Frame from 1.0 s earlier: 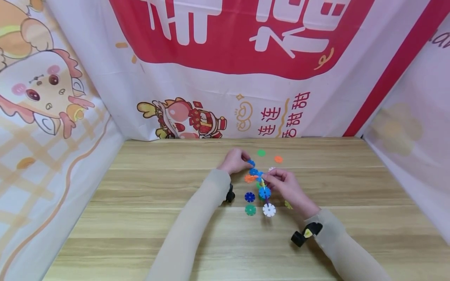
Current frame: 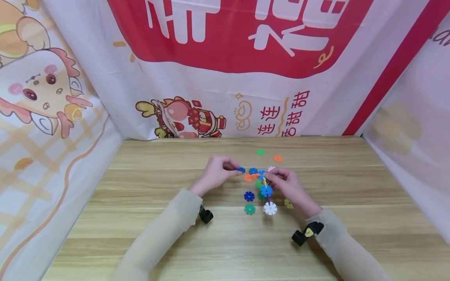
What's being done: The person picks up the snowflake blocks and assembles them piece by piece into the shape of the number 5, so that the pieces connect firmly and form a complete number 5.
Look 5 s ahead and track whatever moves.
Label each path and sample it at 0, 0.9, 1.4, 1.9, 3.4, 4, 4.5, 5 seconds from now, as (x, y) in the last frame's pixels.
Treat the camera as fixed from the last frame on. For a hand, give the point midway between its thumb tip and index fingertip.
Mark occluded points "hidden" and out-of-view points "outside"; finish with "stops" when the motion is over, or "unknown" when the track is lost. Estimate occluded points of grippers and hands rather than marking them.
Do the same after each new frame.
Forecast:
blue snowflake block: (241, 169) (243, 180) (244, 179) (245, 179) (247, 179) (249, 179) stops
orange snowflake block: (247, 178) hidden hidden hidden hidden hidden (244, 172) (240, 172)

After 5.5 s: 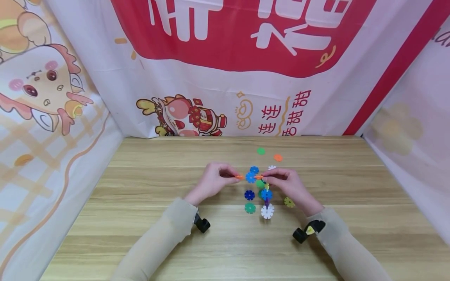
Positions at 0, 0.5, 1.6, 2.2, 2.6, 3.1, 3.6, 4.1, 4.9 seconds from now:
orange snowflake block: (240, 176) (241, 178) (242, 177) (243, 178) (244, 180) (244, 177) (248, 178) stops
left hand: (237, 178) (237, 179) (239, 178) (240, 180) (241, 181) (242, 178) (242, 162) (253, 168) (252, 168)
right hand: (259, 175) (258, 176) (255, 176) (249, 178) (248, 181) (249, 179) (253, 179) stops

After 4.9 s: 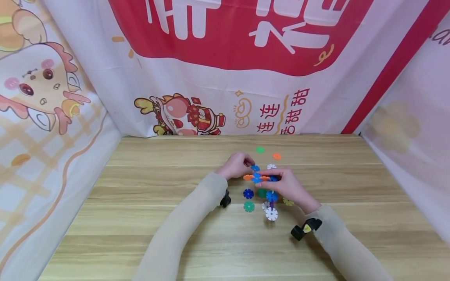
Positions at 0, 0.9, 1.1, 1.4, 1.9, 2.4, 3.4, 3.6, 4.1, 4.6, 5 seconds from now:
blue snowflake block: (255, 169) (252, 167) (248, 167) (242, 169) (241, 173) stops
left hand: (251, 167) (249, 164) (244, 163) (238, 165) (236, 169) (237, 170) stops

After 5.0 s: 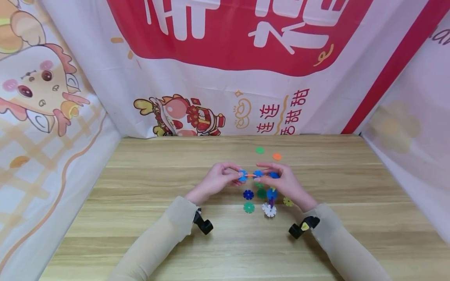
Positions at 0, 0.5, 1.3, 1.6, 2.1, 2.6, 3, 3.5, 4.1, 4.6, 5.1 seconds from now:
multicolored snowflake block assembly: (272, 191) (266, 178) (245, 162) (235, 162) (228, 165) stops
blue snowflake block: (258, 174) (250, 168) (230, 172) (223, 174) (218, 175) stops
orange snowflake block: (250, 176) (242, 170) (227, 178) (221, 180) (218, 180) stops
blue snowflake block: (243, 176) (235, 173) (223, 185) (219, 187) stops
light green snowflake block: (259, 185) (259, 185) (259, 185) (259, 185) (259, 185) (259, 185) (259, 185) (260, 184) (256, 181) (242, 180) (229, 184)
left hand: (239, 173) (231, 170) (223, 184) (218, 188) (216, 187) stops
right hand: (253, 171) (260, 178) (246, 163) (236, 162) (237, 161) (252, 175) (255, 183) (255, 184) (251, 181) (237, 183) (225, 184)

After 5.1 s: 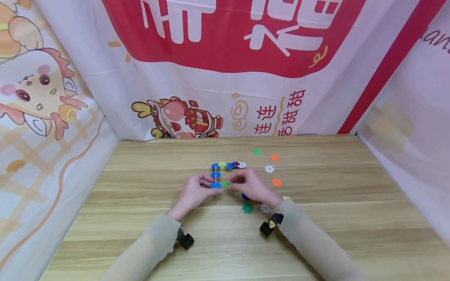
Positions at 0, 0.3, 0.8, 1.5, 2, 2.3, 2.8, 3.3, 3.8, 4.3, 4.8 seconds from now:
right hand: (223, 185) (222, 184) (220, 183) (221, 182) (222, 181) (223, 181) (223, 180) (223, 180) (222, 180) (228, 178) (267, 154)

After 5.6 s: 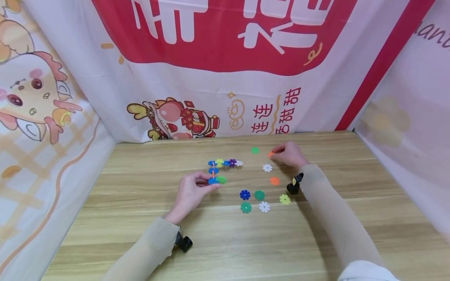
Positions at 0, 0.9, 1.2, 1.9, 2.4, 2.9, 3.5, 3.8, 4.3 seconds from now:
orange snowflake block: (271, 155) (266, 154) (254, 161) (231, 182) (230, 183) (229, 184) (228, 180) stops
right hand: (267, 154) (262, 154) (250, 160) (228, 178) (226, 179) (226, 180) (223, 179) stops

